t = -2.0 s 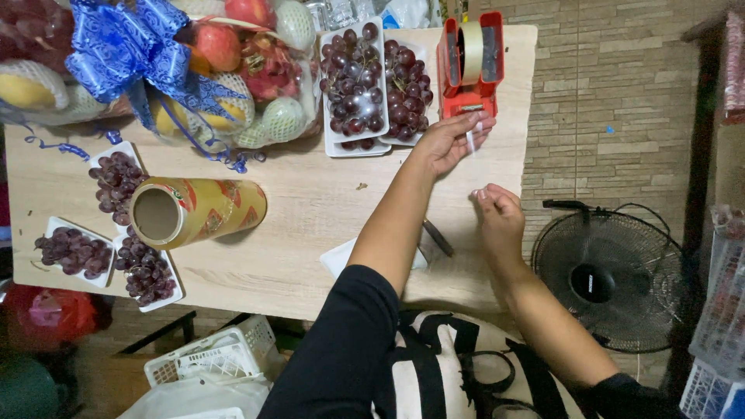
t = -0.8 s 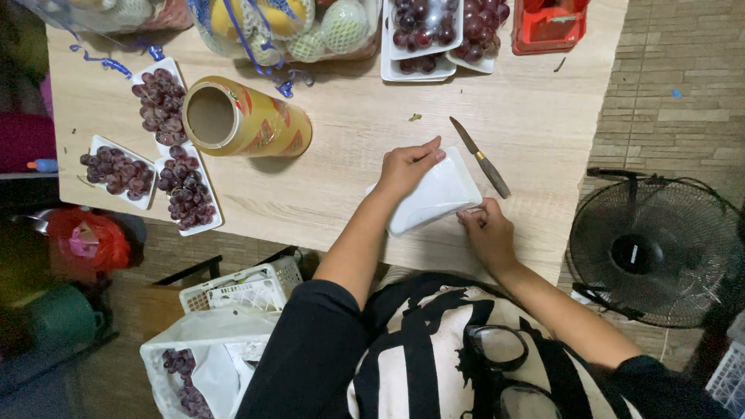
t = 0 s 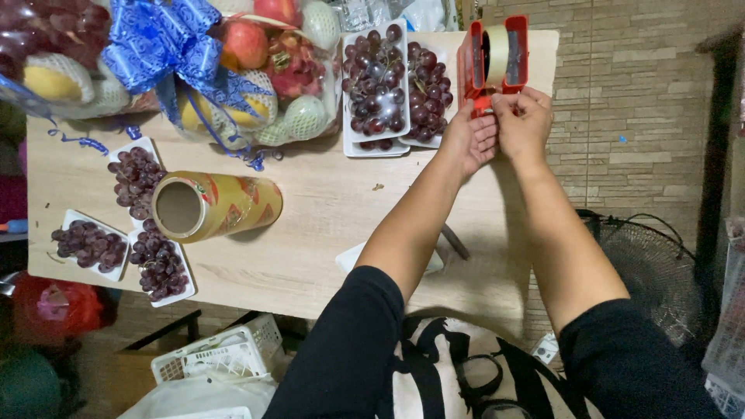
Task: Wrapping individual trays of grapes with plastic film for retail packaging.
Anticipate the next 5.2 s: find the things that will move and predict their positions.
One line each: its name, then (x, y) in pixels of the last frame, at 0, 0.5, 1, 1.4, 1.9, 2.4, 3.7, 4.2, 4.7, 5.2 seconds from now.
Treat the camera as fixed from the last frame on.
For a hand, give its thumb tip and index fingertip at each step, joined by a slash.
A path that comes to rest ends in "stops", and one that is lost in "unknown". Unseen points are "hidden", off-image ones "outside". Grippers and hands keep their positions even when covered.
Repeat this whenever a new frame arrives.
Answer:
white foam tray of red grapes: (355, 258) (355, 258) (355, 258) (367, 282) (374, 267) (366, 272) (175, 177) (179, 161) stops
white foam tray of red grapes: (162, 265) (162, 265) (162, 265) (162, 265) (162, 265) (162, 265) (162, 265) (162, 265) (163, 262) (238, 271)
yellow roll of plastic cling film: (218, 205) (218, 205) (218, 205) (218, 205) (218, 205) (218, 205) (209, 204) (321, 241) (342, 226) (365, 199)
left hand: (470, 101)/(497, 117) (501, 119)/(505, 119) (402, 216)/(398, 201) (353, 248)/(351, 239) (347, 242)/(330, 217) (349, 253)/(356, 246) (150, 188)/(139, 174) (115, 219)/(89, 200) (123, 294)/(128, 275) (207, 302)/(202, 281)
right hand: (497, 95)/(500, 97) (496, 201)/(495, 210) (438, 287)/(438, 280) (380, 313)/(395, 315) (380, 297)/(402, 304) (384, 273)/(405, 245) (173, 245)/(162, 239) (289, 291)/(290, 275) (306, 275)/(310, 262) (341, 239)/(365, 220)

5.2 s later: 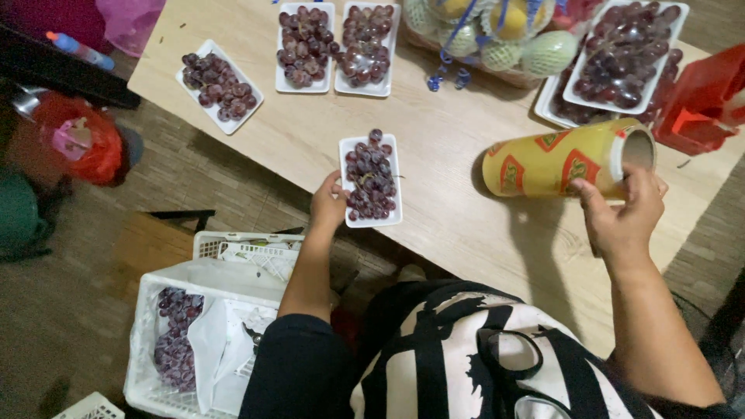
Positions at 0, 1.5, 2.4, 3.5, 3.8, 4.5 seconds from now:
white foam tray of red grapes: (371, 179) (493, 240) stops
yellow roll of plastic cling film: (565, 161) (529, 153) (533, 153) (543, 180) (555, 194) (544, 182)
left hand: (342, 194)/(342, 173) (504, 171)/(505, 106) (507, 163)/(502, 100) (588, 132)/(580, 135) (669, 142)/(666, 142) (455, 294)/(432, 265)
right hand: (574, 181)/(610, 173) (577, 158)/(571, 142) (574, 153)/(577, 141) (624, 161)/(620, 161) (703, 173)/(703, 176) (510, 313)/(536, 301)

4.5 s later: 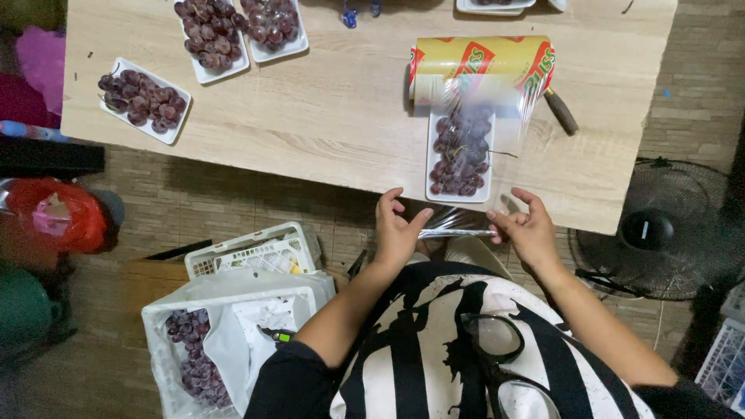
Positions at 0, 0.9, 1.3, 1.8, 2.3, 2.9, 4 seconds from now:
left hand: (429, 213)/(400, 194) (431, 220)/(429, 192) (426, 183)/(420, 176) (411, 164)/(426, 171) (482, 134)/(448, 141) (485, 145)/(442, 138) (488, 167)/(447, 153)
right hand: (491, 213)/(516, 195) (486, 217)/(494, 195) (506, 183)/(505, 178) (539, 145)/(494, 159) (475, 160)/(493, 147) (492, 158)/(491, 141) (479, 150)/(489, 154)

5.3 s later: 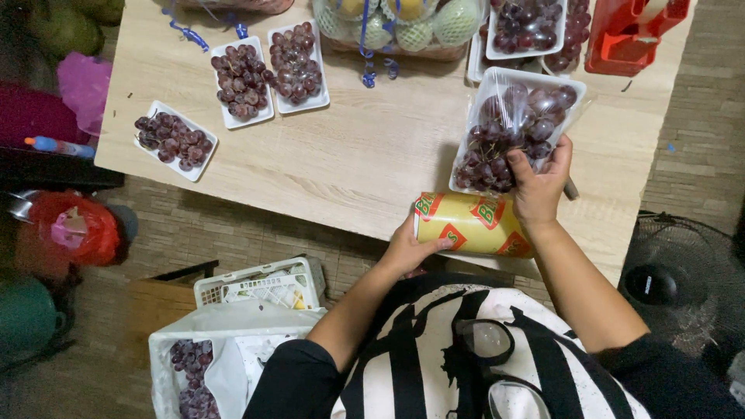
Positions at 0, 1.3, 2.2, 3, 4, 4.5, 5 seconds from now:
white foam tray of red grapes: (514, 132) (489, 102) (494, 105) (463, 93) (481, 222) (495, 276) (485, 295)
yellow roll of plastic cling film: (474, 225) (483, 207) (483, 207) (482, 214) (476, 223) (468, 238) (468, 238)
small knife with dark handle: (569, 186) (561, 160) (502, 171) (514, 163) stops
left hand: (456, 247)/(436, 217) (490, 160)/(487, 143) (496, 164)/(493, 139) (481, 166)/(479, 139) (370, 239)/(424, 210) (455, 293)/(477, 234) (463, 301)/(486, 247)
right hand: (512, 147)/(548, 126) (558, 179)/(575, 170) (504, 196)/(496, 185) (490, 220)/(487, 194) (562, 226)/(532, 194) (567, 262)/(560, 248) (494, 276)/(500, 273)

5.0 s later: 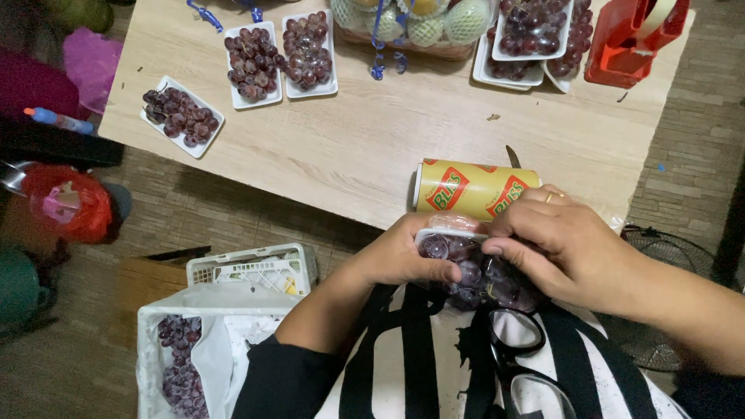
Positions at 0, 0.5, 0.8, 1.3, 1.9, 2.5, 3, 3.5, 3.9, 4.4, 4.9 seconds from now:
white foam tray of red grapes: (480, 268) (493, 267) (487, 266) (426, 174) (493, 235) (496, 252) (489, 257) (504, 253) (471, 242) (508, 255) (500, 250)
left hand: (458, 276)/(482, 229) (466, 244)/(484, 230) (479, 243)/(493, 160) (382, 154)/(390, 121) (416, 166)/(467, 196) (463, 263)/(480, 217) (473, 279)/(473, 238) (472, 279)/(487, 226) (473, 270)/(476, 233) (486, 268)/(496, 238) (465, 264)/(468, 223)
right hand: (490, 249)/(495, 248) (474, 198)/(479, 204) (471, 228)/(449, 240) (499, 194)/(449, 184) (555, 221)/(514, 201) (483, 234)/(472, 218) (479, 236)/(444, 217) (452, 174)/(450, 147) (469, 234)/(475, 227) (464, 187)/(465, 179) (450, 220)/(441, 231)

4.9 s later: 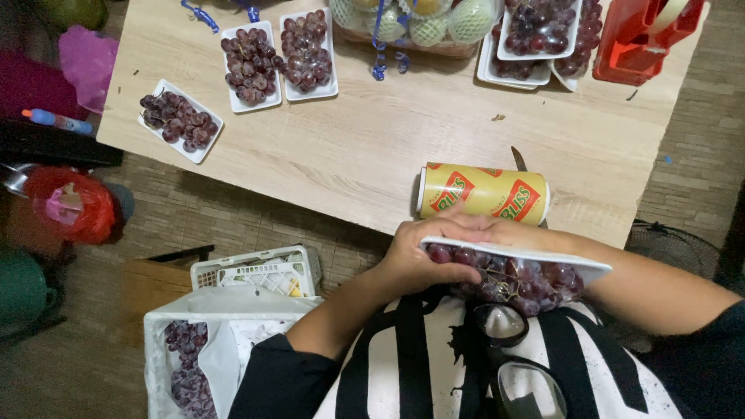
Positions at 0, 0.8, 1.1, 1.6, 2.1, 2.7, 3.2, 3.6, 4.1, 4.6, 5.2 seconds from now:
white foam tray of red grapes: (512, 275) (667, 167) (642, 154) (670, 138) (670, 138) (712, 132) (710, 139) (703, 132) (703, 132) (703, 132) (680, 147)
left hand: (475, 284)/(477, 241) (623, 183)/(617, 150) (589, 144)/(605, 124) (630, 58)/(640, 85) (666, 52)/(661, 73) (704, 118)/(705, 110) (674, 140)/(672, 120) (638, 115)/(641, 109) (639, 44)/(641, 82) (652, 76)/(648, 77) (618, 141)/(615, 134)
right hand: (458, 232)/(449, 243) (699, 162)/(684, 159) (662, 160)/(650, 173) (671, 48)/(667, 60) (648, 119)/(646, 130) (680, 171)/(677, 174) (651, 184)/(669, 181) (660, 192)/(691, 166) (668, 58)/(667, 64) (637, 136)/(637, 147) (606, 200)/(617, 197)

